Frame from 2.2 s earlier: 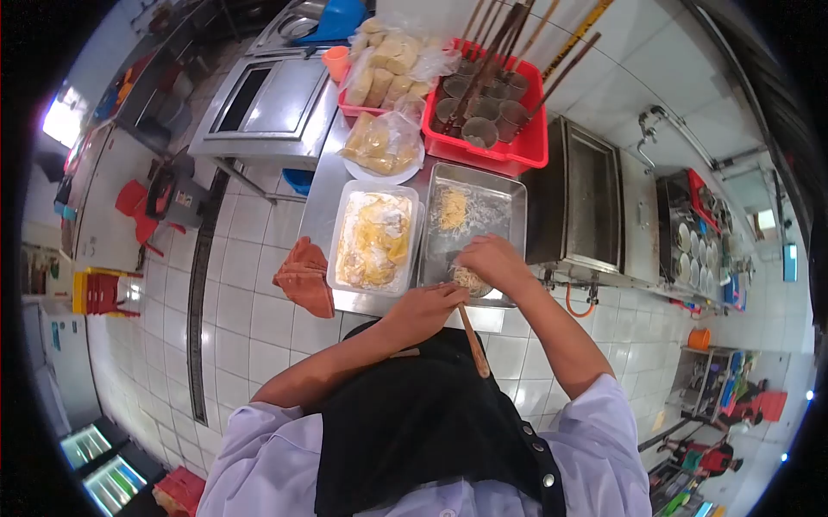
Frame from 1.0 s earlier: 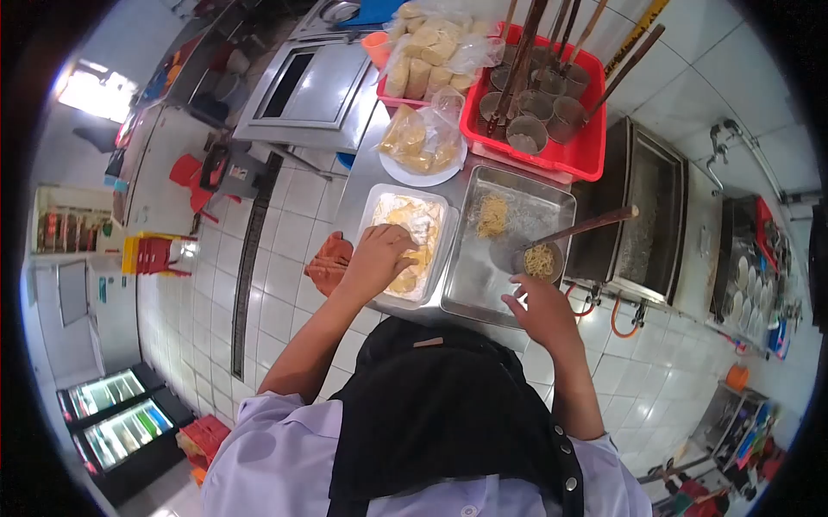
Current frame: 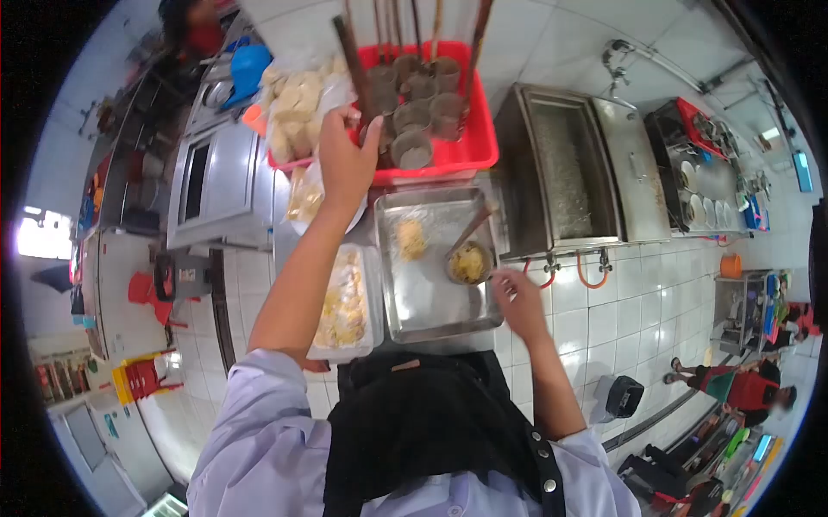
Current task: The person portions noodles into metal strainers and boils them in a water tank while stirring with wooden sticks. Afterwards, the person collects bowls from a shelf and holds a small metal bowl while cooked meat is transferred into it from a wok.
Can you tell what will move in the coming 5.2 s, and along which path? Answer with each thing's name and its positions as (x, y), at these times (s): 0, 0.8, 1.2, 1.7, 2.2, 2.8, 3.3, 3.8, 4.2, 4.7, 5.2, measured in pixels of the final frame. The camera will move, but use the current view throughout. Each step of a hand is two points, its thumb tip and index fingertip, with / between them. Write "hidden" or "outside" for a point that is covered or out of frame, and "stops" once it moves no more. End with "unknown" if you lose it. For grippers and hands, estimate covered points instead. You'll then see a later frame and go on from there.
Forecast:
metal noodle strainer with wooden handle: (375, 136) (377, 135) (419, 132) (348, 181) (356, 262) (408, 263) (411, 262) stops
portion of yellow noodles: (410, 238) (410, 238) (410, 238) (410, 238) (428, 256) (452, 279) (453, 288) (455, 308) (452, 300) (456, 303) (453, 295)
left hand: (379, 124)/(354, 116) (412, 128)/(387, 118) (426, 104)/(426, 92) (275, 203)/(261, 180) (289, 281)/(283, 261) (389, 261)/(390, 246) (394, 264)/(390, 251) (425, 318)/(422, 301) (442, 327)/(437, 299) (452, 328)/(453, 308) (446, 324)/(444, 297)
right hand: (496, 283)/(496, 273) (522, 321)/(519, 311) (519, 324)/(516, 317) (425, 301)/(422, 293) (418, 294)/(417, 279) (461, 290)/(463, 272) (469, 305)/(472, 294) (472, 310)/(471, 299) (472, 318)/(472, 309) (469, 332)/(468, 320) (469, 317)/(469, 305)

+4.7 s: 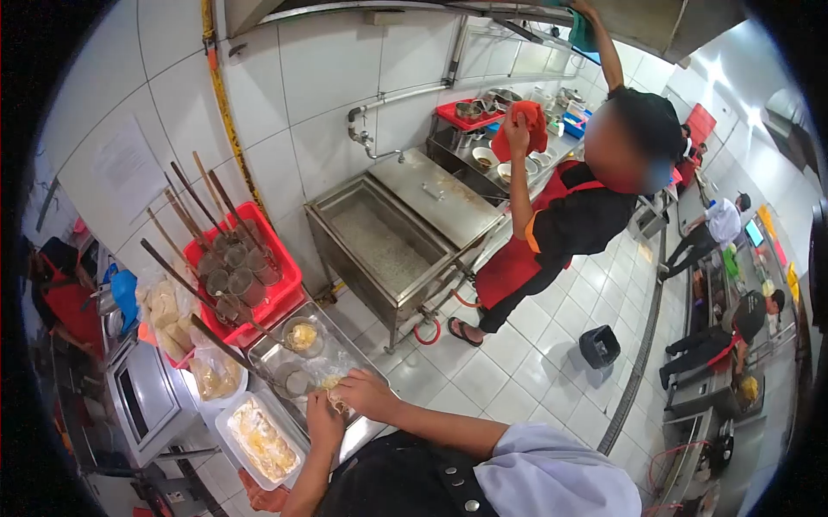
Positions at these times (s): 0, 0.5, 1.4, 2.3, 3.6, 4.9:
left hand: (342, 409)/(330, 394) (341, 410)/(325, 392) (342, 401)/(323, 379) (339, 409)/(319, 390) (333, 412)/(312, 395) (341, 407)/(347, 403)
right hand: (347, 402)/(339, 395) (354, 395)/(348, 387) (360, 387)/(355, 383) (361, 380)/(354, 376) (348, 382)/(342, 375) (351, 407)/(337, 382)

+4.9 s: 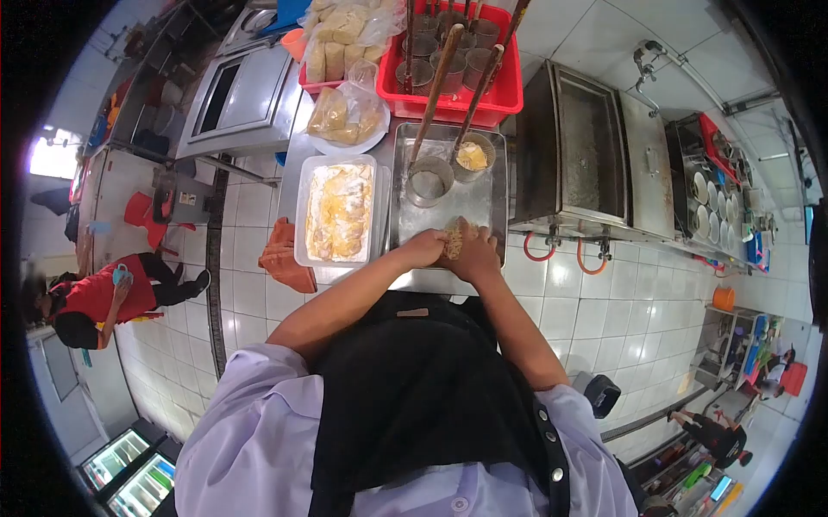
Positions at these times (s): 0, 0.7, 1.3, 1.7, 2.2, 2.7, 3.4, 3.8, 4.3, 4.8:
metal noodle strainer with wooden handle: (472, 156) (472, 156) (472, 156) (472, 156) (473, 156) (470, 161) (506, 168) (586, 204) (600, 220) (636, 172)
metal noodle strainer with wooden handle: (428, 181) (420, 180) (422, 203) (424, 205) (431, 193) (448, 186) (521, 210) (597, 241) (630, 241) (659, 208)
portion of yellow noodles: (472, 158) (472, 158) (472, 158) (472, 158) (472, 156) (470, 162) (509, 167) (587, 201) (601, 218) (639, 172)
portion of yellow noodles: (454, 240) (464, 203) (413, 205) (416, 206) (427, 192) (459, 186) (552, 206) (598, 239) (623, 246) (680, 205)
yellow wonton: (474, 155) (474, 155) (475, 155) (475, 155) (476, 155) (473, 162) (507, 166) (586, 200) (600, 218) (635, 170)
left hand: (444, 245)/(449, 246) (427, 146)/(431, 133) (421, 188)/(426, 181) (425, 193)/(431, 184) (448, 150)/(454, 141) (489, 130)/(478, 137) (529, 126)/(527, 152) (626, 196)/(626, 228) (642, 219)/(637, 248) (694, 162)/(686, 188)
right hand: (455, 255)/(466, 223) (460, 203)/(461, 187) (442, 221)/(464, 204) (440, 221)/(445, 214) (475, 209)/(482, 208) (520, 312)/(519, 316) (595, 312)/(594, 313) (543, 249)/(539, 247) (544, 245)/(542, 243) (640, 295)/(638, 295)

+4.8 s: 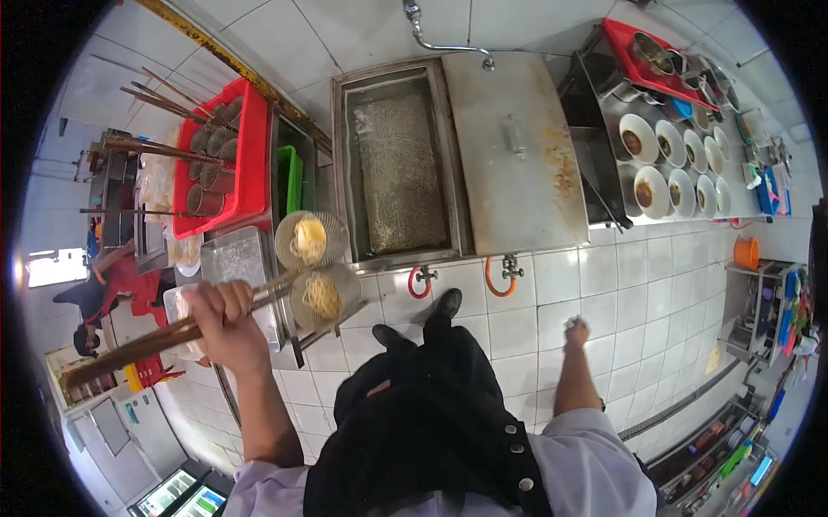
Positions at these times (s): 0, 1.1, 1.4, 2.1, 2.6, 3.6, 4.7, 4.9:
metal noodle strainer with wooden handle: (310, 240) (288, 352) (296, 346) (365, 194) (374, 192) (381, 202) (366, 194) (364, 193)
metal noodle strainer with wooden handle: (325, 296) (309, 400) (319, 395) (371, 252) (369, 244) (370, 243) (366, 238) (364, 238)
portion of yellow noodles: (308, 240) (286, 353) (294, 349) (365, 197) (373, 192) (382, 203) (365, 194) (364, 195)
portion of yellow noodles: (321, 297) (307, 402) (318, 395) (371, 252) (369, 244) (370, 244) (366, 240) (364, 238)
yellow wonton: (309, 237) (287, 353) (295, 347) (365, 199) (373, 192) (380, 202) hidden hidden
long thin stirring sticks: (600, 204) (597, 197) (596, 199) (603, 281) (448, 284) (437, 247) (429, 239) (430, 241)
left hand: (184, 288)/(214, 318) (203, 375)/(227, 394) (195, 361)/(223, 384) (317, 160)/(329, 197) (355, 183)/(364, 195) (368, 202)/(369, 209) (354, 214)/(356, 208) (352, 222)/(352, 217)
right hand: (572, 316)/(570, 316) (615, 230)/(617, 225) (606, 223)/(610, 220) (600, 323)/(586, 319) (480, 343)/(477, 323) (410, 258)/(414, 250) (410, 237)/(408, 240) (415, 235)/(413, 238)

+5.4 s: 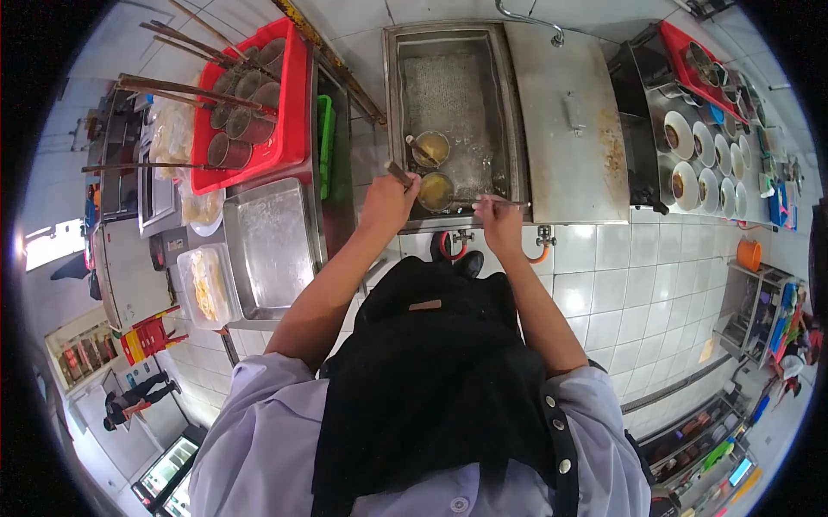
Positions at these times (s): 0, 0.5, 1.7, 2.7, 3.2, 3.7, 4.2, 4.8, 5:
long thin stirring sticks: (484, 202) (486, 204) (474, 143) (469, 142) (476, 143) (493, 151) (649, 217) (644, 205) (644, 193)
left hand: (418, 182)/(414, 181) (413, 186)/(409, 185) (436, 184)/(444, 179) (439, 181)/(447, 176) (435, 181)/(443, 176) (435, 175)/(440, 164) (413, 187)/(410, 173) (407, 208)/(385, 193) (450, 253)/(441, 243)
right hand: (492, 195)/(486, 197) (496, 195)/(488, 198) (478, 136)/(471, 140) (475, 139)/(474, 140) (473, 138)/(470, 140) (515, 146)/(503, 149) (661, 236)/(652, 226) (658, 225)/(648, 218) (655, 249)/(645, 239)

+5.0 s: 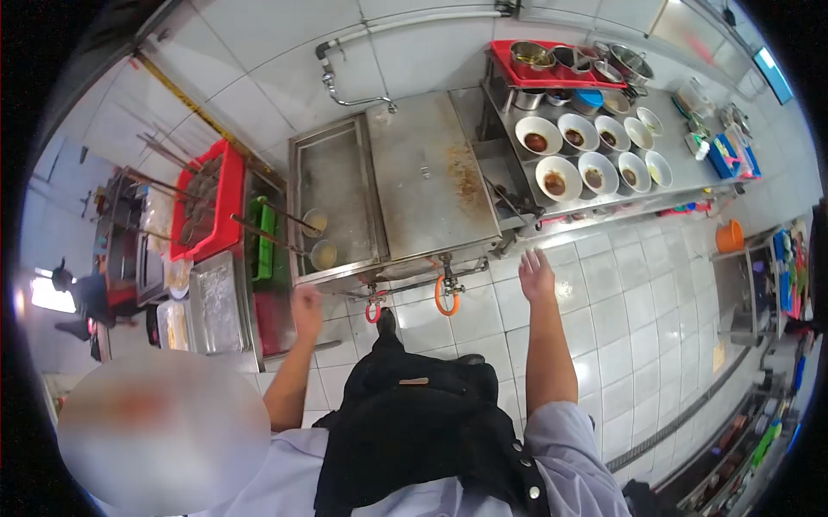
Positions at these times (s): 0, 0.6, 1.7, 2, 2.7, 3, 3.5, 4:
left hand: (321, 294)/(316, 288) (416, 333)/(408, 337) (628, 323)/(616, 318) (643, 302)/(634, 299) (713, 221)/(711, 222) (717, 176)/(714, 175) (710, 156)/(705, 140) (706, 154)/(700, 132)
right hand: (541, 252)/(534, 249) (535, 429)/(536, 431) (639, 402)/(634, 407) (661, 393)/(656, 393) (720, 331)/(716, 332) (733, 271)/(728, 273) (736, 175)/(732, 179) (734, 177)/(728, 177)

